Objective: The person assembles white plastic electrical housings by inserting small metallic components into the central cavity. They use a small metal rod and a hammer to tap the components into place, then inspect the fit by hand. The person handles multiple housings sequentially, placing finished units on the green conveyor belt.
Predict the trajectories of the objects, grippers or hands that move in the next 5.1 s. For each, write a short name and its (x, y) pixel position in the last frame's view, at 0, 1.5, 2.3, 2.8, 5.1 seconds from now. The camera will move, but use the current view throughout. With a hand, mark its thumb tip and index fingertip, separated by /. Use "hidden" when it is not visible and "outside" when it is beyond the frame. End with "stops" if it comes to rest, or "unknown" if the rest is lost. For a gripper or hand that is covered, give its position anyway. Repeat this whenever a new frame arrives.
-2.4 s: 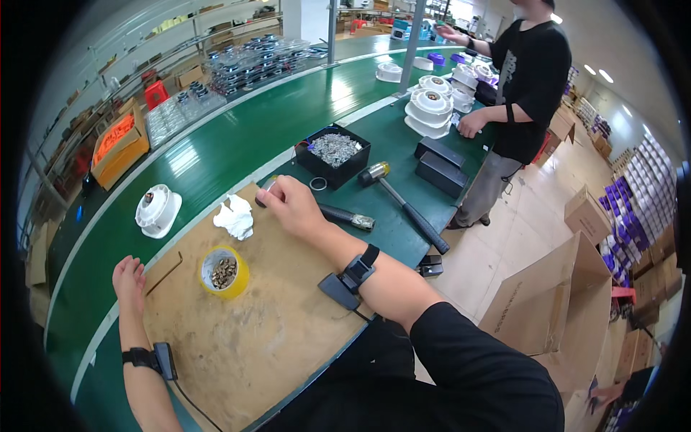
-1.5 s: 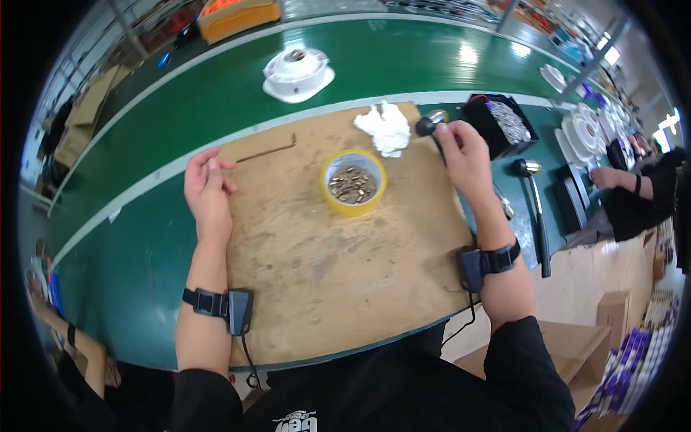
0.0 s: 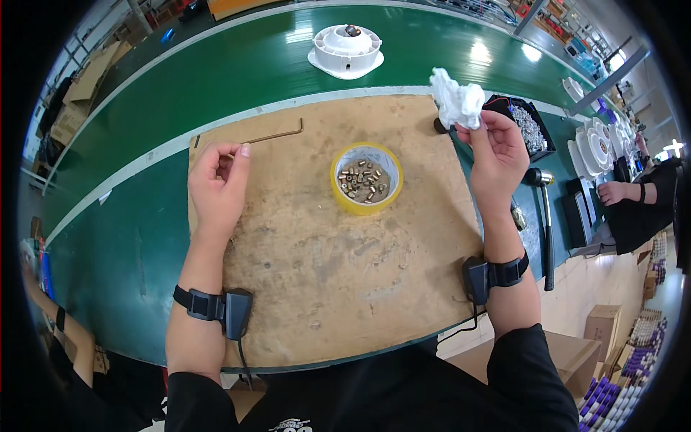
crumpled white cloth: (457, 100) (407, 130) stops
short metal ring sleeve: hidden (511, 114) (526, 132) (496, 116) (499, 118)
left hand: (245, 148)/(243, 153) (218, 146)/(222, 156) (220, 147)/(225, 156) (223, 147)/(226, 156) (227, 147)/(228, 155)
right hand: (477, 122)/(478, 112) (521, 118)/(507, 115) (532, 127)/(512, 127) (505, 117)/(485, 121) (471, 129)/(504, 103)

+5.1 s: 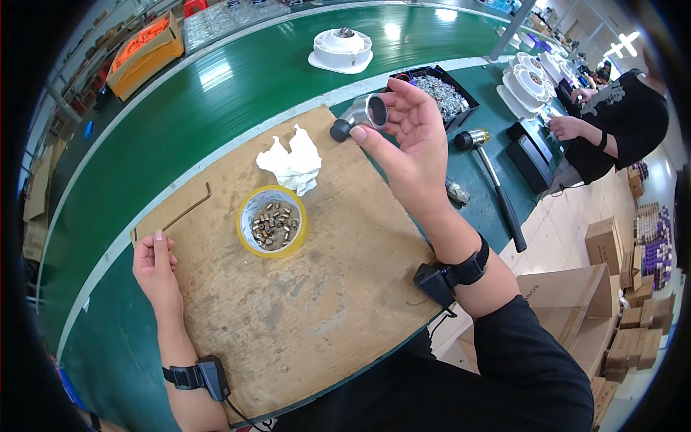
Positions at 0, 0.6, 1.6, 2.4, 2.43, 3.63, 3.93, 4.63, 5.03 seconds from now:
short metal ring sleeve: (369, 111) (369, 108) (431, 140) (387, 176) (384, 175) (355, 174) (364, 156) (344, 145) (405, 109)
right hand: (355, 132)/(389, 84) (364, 127)/(392, 86) (492, 120)/(389, 104) (429, 217)/(367, 132) (419, 222)/(367, 132) (339, 217)/(365, 140) (353, 201)/(375, 122) (329, 172)/(345, 126) (394, 118)/(410, 91)

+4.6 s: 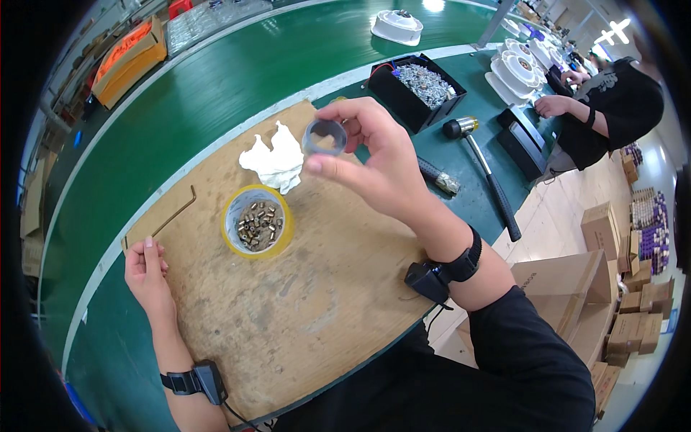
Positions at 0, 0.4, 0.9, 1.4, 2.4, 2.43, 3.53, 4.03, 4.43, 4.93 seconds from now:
short metal ring sleeve: (325, 139) (390, 100) (377, 116) (379, 111) (378, 113) (378, 113) (374, 114) (378, 114) stops
right hand: (310, 169)/(325, 120) (379, 109)/(394, 81) (377, 126)/(373, 101) (381, 124)/(380, 99) (379, 121)/(375, 101) (379, 120)/(375, 101) (376, 117)/(376, 113) (359, 107)/(364, 108) (306, 165)/(302, 151) (317, 149)/(317, 143)

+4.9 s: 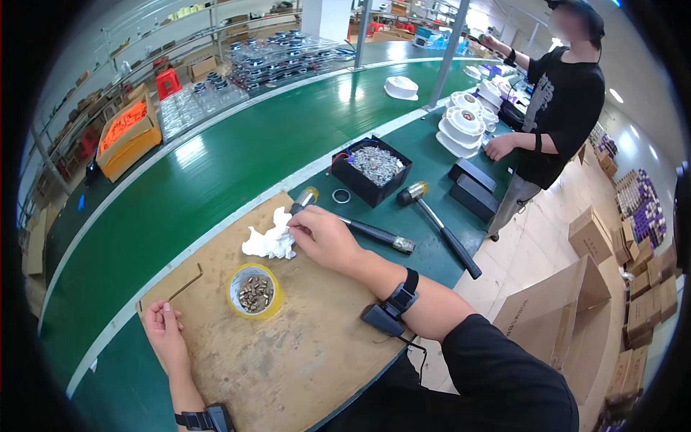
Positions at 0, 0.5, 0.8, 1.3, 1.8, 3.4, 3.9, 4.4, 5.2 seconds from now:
right hand: (294, 232)/(294, 227) (297, 238)/(294, 232) (297, 237)/(294, 231) (295, 239)/(294, 233) (300, 237)/(296, 230) (305, 218)/(306, 218) (303, 223)/(303, 221) (294, 223)/(294, 220) (465, 135)/(465, 131)

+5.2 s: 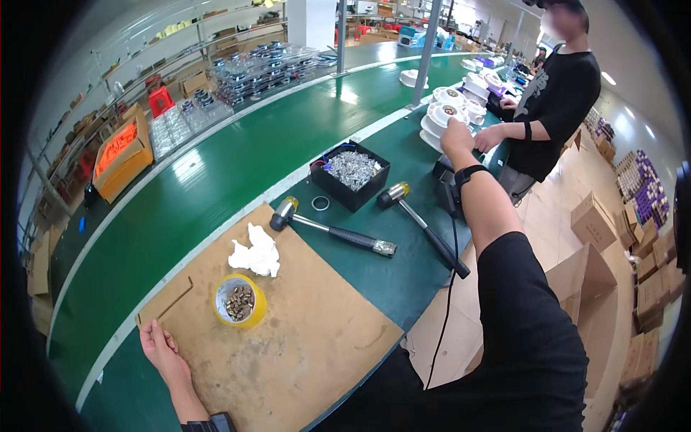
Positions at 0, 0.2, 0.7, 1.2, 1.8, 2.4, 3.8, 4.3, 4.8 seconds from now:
white plastic housing with copper coil: (445, 117) (443, 114) (450, 109) (337, 82) (127, 336) (138, 329) (146, 331) stops
left hand: (153, 322)/(155, 322) (151, 323)/(153, 324) (152, 324)/(155, 325) (120, 338)/(121, 317) (112, 382)/(130, 299) (147, 380)/(153, 297) (154, 388)/(151, 313) stops
right hand: (449, 130)/(449, 126) (453, 127)/(451, 127) (453, 123)/(455, 121) (372, 125)/(370, 115) (213, 341)/(195, 330) (199, 337)/(178, 305) (201, 344)/(185, 315) stops

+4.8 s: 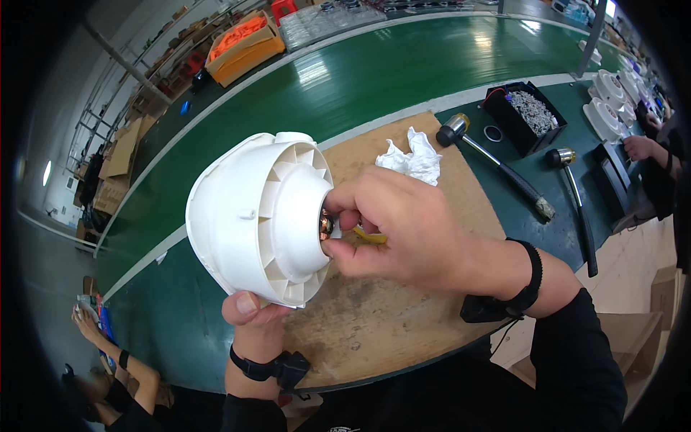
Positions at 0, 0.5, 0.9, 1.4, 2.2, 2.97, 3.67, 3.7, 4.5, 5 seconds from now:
white plastic housing with copper coil: (263, 219) (265, 214) (286, 264) (376, 355) (408, 241) (589, 192) (619, 107) (617, 106) (605, 110) (604, 108)
left hand: (238, 296)/(259, 202) (221, 283)/(250, 198) (259, 346)/(285, 220) outside/(335, 332) (320, 314)/(347, 216) (531, 255)/(519, 216) (292, 296)/(288, 281) (293, 296)/(288, 282) (294, 302)/(291, 294) (297, 300)/(291, 288)
right hand: (329, 246)/(330, 208) (325, 244)/(332, 206) (362, 309)/(370, 264) (427, 370)/(449, 334) (444, 285)/(462, 249) (577, 259)/(615, 147) (611, 119)/(634, 114) (609, 117)/(633, 113) (596, 124)/(625, 118) (596, 124)/(623, 115)

